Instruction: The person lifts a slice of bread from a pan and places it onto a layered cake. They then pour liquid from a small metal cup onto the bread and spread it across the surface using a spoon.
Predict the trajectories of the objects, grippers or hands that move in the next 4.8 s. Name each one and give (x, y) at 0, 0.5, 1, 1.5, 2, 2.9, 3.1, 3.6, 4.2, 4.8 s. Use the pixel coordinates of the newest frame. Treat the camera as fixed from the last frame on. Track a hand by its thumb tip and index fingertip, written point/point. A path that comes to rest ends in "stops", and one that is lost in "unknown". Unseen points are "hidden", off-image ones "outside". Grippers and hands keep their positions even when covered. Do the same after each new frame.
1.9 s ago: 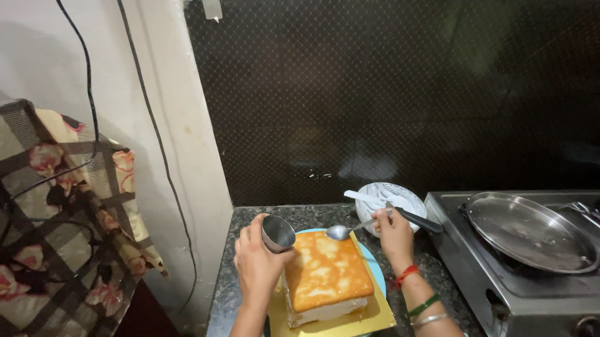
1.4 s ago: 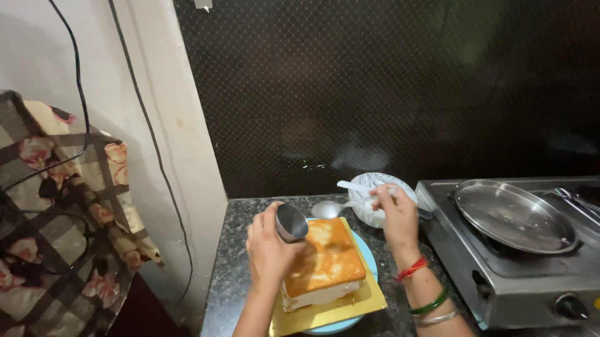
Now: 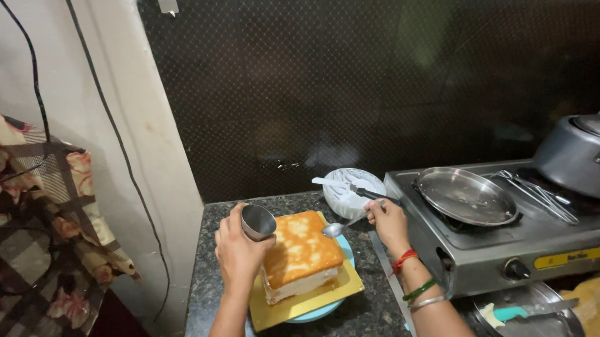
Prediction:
small steel cup: (258, 223) (260, 224) (260, 222) (284, 221) (249, 225) (241, 223) (238, 223) (235, 225) (237, 223) (263, 221)
steel spoon: (353, 220) (349, 222) (333, 202) (301, 215) (331, 222) (303, 211) (299, 205) (283, 206) (281, 192) (292, 212)
left hand: (272, 239)/(242, 204) (274, 241)/(245, 206) (273, 240)/(244, 205) (295, 243)/(270, 198) (265, 242)/(233, 208) (256, 240)/(225, 207) (253, 239)/(221, 207) (252, 239)/(219, 208) (251, 239)/(220, 207) (275, 242)/(249, 204)
right hand: (373, 202)/(367, 208) (367, 203)/(362, 210) (355, 190)/(347, 195) (308, 201)/(303, 209) (351, 201)/(345, 209) (319, 195)/(316, 200) (314, 190)/(312, 195) (295, 191)/(292, 196) (298, 178)/(293, 183) (312, 191)/(307, 198)

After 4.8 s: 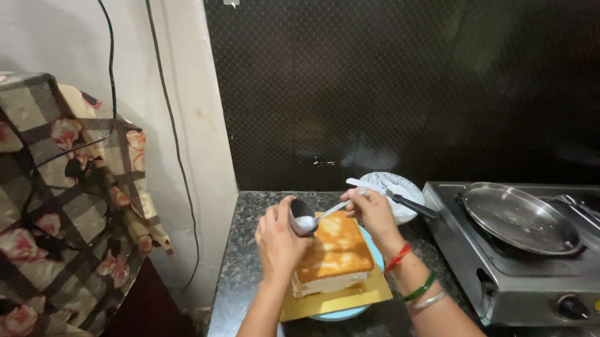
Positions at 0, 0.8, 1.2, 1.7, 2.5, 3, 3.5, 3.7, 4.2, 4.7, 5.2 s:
small steel cup: (301, 217) (284, 224) (303, 225) (293, 224) (290, 226) (283, 226) (272, 225) (271, 225) (264, 226) (262, 228) (267, 229)
steel spoon: (329, 212) (339, 229) (329, 212) (346, 214) (374, 240) (359, 237) (345, 243) (339, 239) (329, 235) (324, 232) (323, 214)
left hand: (311, 240)/(290, 198) (298, 243)/(271, 205) (310, 246)/(291, 204) (306, 246)/(282, 203) (303, 245)/(277, 207) (295, 244)/(270, 206) (285, 244)/(258, 207) (284, 243)/(257, 207) (279, 242)/(249, 208) (276, 244)/(248, 210) (282, 245)/(252, 209)
right hand: (352, 193)/(345, 200) (360, 212)/(353, 216) (348, 196)/(342, 201) (372, 198)/(364, 202) (398, 224)/(391, 229) (380, 218)/(374, 224) (363, 221)/(358, 229) (358, 218)/(353, 224) (347, 213)/(343, 219) (341, 212)/(336, 217) (342, 203)/(337, 206)

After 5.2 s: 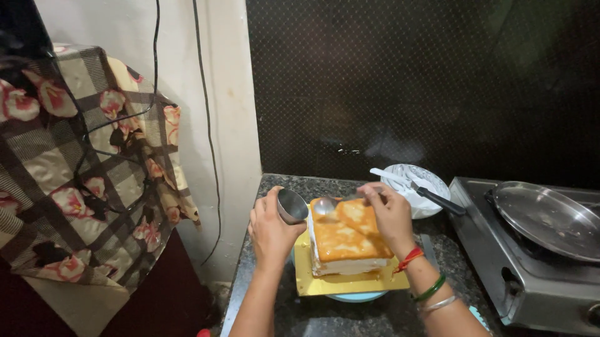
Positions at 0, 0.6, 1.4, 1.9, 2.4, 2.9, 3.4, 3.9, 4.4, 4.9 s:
small steel cup: (292, 207) (318, 212) (297, 214) (303, 216) (312, 214) (346, 213) (321, 204) (310, 207) (316, 206) (362, 204)
steel spoon: (347, 198) (338, 209) (364, 237) (370, 240) (402, 235) (377, 199) (386, 213) (399, 230) (395, 200) (376, 200)
left hand: (304, 224)/(278, 187) (328, 234)/(308, 191) (308, 234)/(285, 193) (314, 237)/(291, 196) (322, 236)/(301, 193) (349, 234)/(337, 189) (332, 227)/(312, 183) (320, 226)/(299, 187) (325, 228)/(306, 186) (363, 227)/(355, 180)
right hand: (366, 188)/(361, 191) (353, 193)/(346, 200) (389, 219)/(381, 226) (396, 223)/(388, 229) (430, 220)/(421, 225) (405, 182)/(396, 188) (419, 199)/(408, 203) (425, 218)/(416, 223) (426, 201)/(415, 199) (392, 189)/(383, 195)

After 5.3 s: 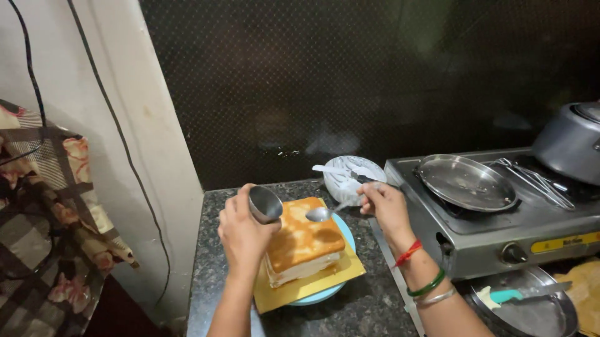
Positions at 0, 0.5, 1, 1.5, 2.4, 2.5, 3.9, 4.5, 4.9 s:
small steel cup: (264, 204) (263, 207) (265, 209) (268, 208) (269, 209) (268, 210) (294, 211) (278, 211) (264, 210)
steel spoon: (341, 205) (351, 222) (356, 229) (365, 232) (377, 227) (375, 226) (314, 193) (331, 202) (361, 223)
left hand: (276, 224)/(251, 186) (276, 225)/(250, 188) (279, 226)/(250, 190) (281, 227)/(253, 189) (282, 229)/(254, 189) (282, 229)/(253, 190) (304, 230)/(280, 188) (290, 231)/(265, 190) (278, 228)/(248, 191)
right hand: (367, 187)/(359, 193) (374, 205)/(367, 211) (377, 210)/(371, 218) (386, 211)/(379, 217) (398, 208)/(391, 215) (395, 208)/(389, 213) (333, 177)/(323, 183) (358, 184)/(350, 189) (381, 206)/(373, 213)

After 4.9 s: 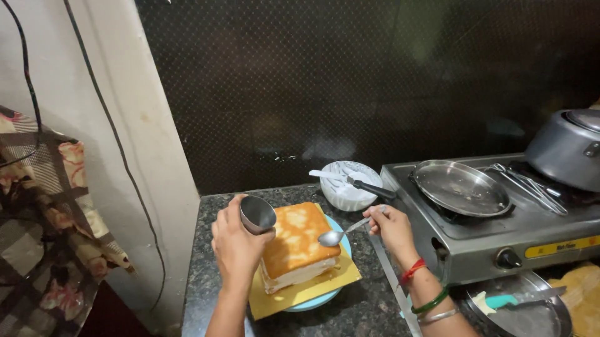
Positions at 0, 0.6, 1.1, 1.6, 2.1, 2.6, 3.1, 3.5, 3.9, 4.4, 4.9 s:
small steel cup: (257, 214) (257, 214) (256, 211) (271, 209) (301, 200) (257, 207) (257, 208) (260, 209) (259, 211) (249, 213) (240, 215)
steel spoon: (353, 227) (339, 212) (341, 205) (330, 181) (308, 194) (340, 200) (344, 213) (354, 220) (352, 222) (338, 216) (333, 217)
left hand: (271, 233)/(241, 196) (272, 231)/(241, 194) (271, 227)/(241, 193) (284, 226)/(256, 190) (308, 218)/(288, 181) (271, 224)/(238, 190) (272, 222)/(240, 190) (275, 225)/(243, 192) (274, 227)/(241, 195) (265, 227)/(230, 197) (256, 228)/(220, 198)
right hand: (373, 209)/(366, 216) (357, 199)/(350, 204) (358, 193)/(352, 198) (356, 167)/(348, 171) (317, 176)/(311, 184) (359, 179)/(352, 188) (362, 193)/(355, 200) (370, 199)/(364, 206) (368, 201)/(361, 207) (353, 195)/(348, 203) (346, 196)/(341, 203)

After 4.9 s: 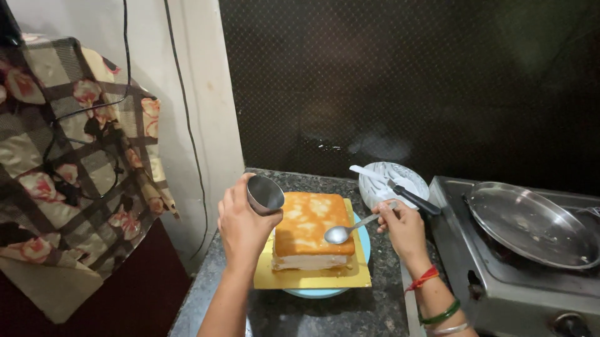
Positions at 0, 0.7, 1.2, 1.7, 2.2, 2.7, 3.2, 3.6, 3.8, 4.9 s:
small steel cup: (264, 195) (261, 196) (261, 196) (263, 197) (286, 203) (274, 206) (252, 207) (254, 207) (255, 208) (250, 206)
steel spoon: (361, 223) (349, 223) (346, 223) (330, 219) (313, 187) (311, 195) (335, 218) (333, 221) (331, 221) (314, 223)
left hand: (276, 212)/(250, 174) (274, 214)/(245, 175) (275, 212)/(246, 176) (275, 215)/(248, 178) (292, 221)/(274, 180) (283, 227)/(263, 185) (265, 224)/(239, 190) (268, 225)/(240, 189) (269, 226)/(241, 189) (264, 223)/(234, 188)
right hand: (381, 205)/(374, 211) (369, 206)/(362, 211) (364, 206)/(358, 211) (348, 204)/(342, 208) (335, 175)/(327, 180) (332, 177)/(326, 184) (357, 198)/(351, 206) (354, 202)/(347, 208) (351, 202)/(345, 208) (330, 202)/(326, 209)

